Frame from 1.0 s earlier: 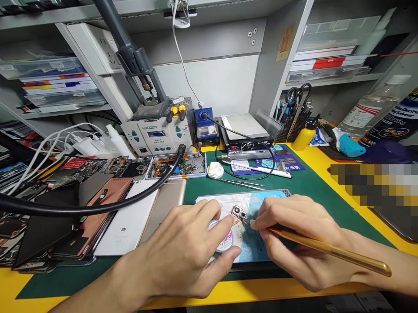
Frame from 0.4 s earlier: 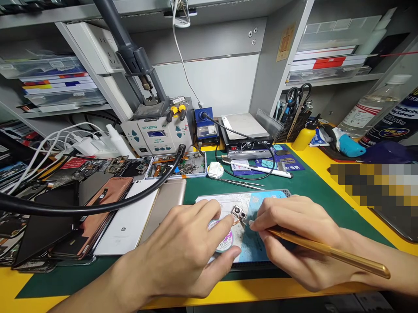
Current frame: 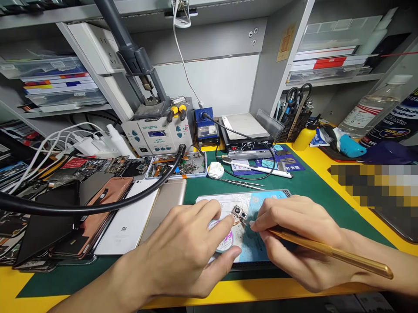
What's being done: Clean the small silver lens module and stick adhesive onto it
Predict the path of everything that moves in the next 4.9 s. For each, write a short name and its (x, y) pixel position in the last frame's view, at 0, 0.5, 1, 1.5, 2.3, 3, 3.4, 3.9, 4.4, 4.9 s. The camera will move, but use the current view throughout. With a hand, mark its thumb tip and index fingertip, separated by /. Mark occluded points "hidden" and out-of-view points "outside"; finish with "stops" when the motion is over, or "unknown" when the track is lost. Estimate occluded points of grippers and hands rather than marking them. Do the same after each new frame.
gold-handled precision knife: (321, 248) (323, 250) (321, 250) (320, 249) (324, 252) (325, 252) (325, 252) (323, 252) (331, 250) (331, 253)

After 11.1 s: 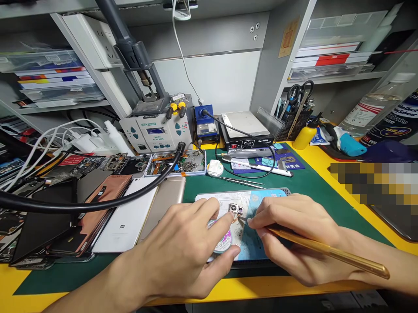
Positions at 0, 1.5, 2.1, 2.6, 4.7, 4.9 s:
gold-handled precision knife: (319, 247) (324, 250) (328, 241) (282, 224) (258, 235) (258, 235)
black smartphone: (386, 197) (386, 197) (386, 197) (386, 197) outside (407, 202)
right hand: (266, 229)/(256, 233) (265, 233)/(260, 237) (270, 230)/(264, 235) (259, 203)/(246, 202) outside/(399, 194) (384, 188)/(386, 184)

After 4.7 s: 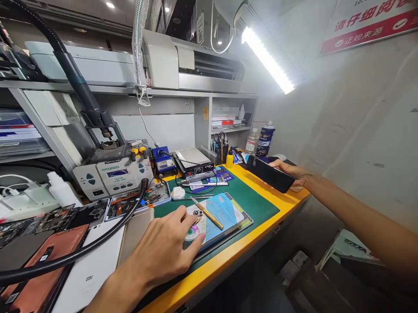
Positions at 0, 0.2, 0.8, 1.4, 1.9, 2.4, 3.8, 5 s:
small round green spool: (191, 232) (191, 232) (192, 232) (189, 230) (185, 213) (179, 202) (184, 202) (187, 202)
black smartphone: (269, 174) (269, 181) (266, 184) (262, 177) stops
left hand: (200, 232)/(200, 222) (199, 232)/(200, 222) (200, 232)/(199, 221) (196, 232)/(197, 213) (191, 220)/(193, 197) (184, 209)/(187, 191) (185, 193)/(190, 207) (187, 195)/(192, 207)
right hand: (266, 164)/(264, 178) (263, 177)/(264, 175) (261, 184)/(267, 183) (210, 210)/(218, 210) (203, 205)/(200, 205) (192, 196)/(197, 200) stops

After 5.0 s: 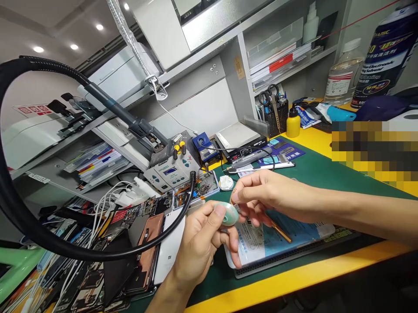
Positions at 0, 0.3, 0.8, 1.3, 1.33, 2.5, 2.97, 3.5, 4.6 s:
left hand: (226, 204)/(236, 219) (226, 207)/(238, 220) (226, 207)/(234, 219) (227, 209)/(236, 221) (227, 209)/(236, 221) (236, 216)/(239, 222) (237, 219)/(239, 212) (225, 214)/(234, 217) (233, 225)/(236, 204)
right hand: (234, 201)/(238, 209) (235, 202)/(241, 212) (236, 202)/(241, 210) (234, 205)/(236, 211) (234, 204)/(236, 211) (234, 203)/(238, 213) (234, 210)/(240, 216) (233, 211)/(232, 216) (236, 211)/(236, 221)

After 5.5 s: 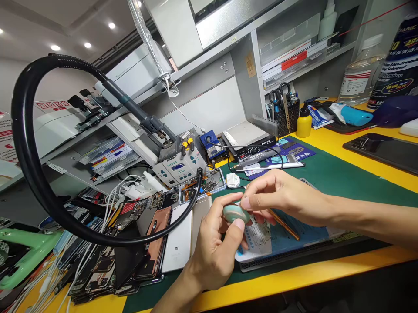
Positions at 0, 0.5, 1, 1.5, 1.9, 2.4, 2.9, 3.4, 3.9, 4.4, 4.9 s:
left hand: (241, 219)/(242, 199) (239, 218)/(240, 198) (240, 220)/(239, 198) (239, 221)/(237, 198) (239, 220)/(238, 197) (239, 222)/(238, 198) (239, 221)/(237, 211) stops

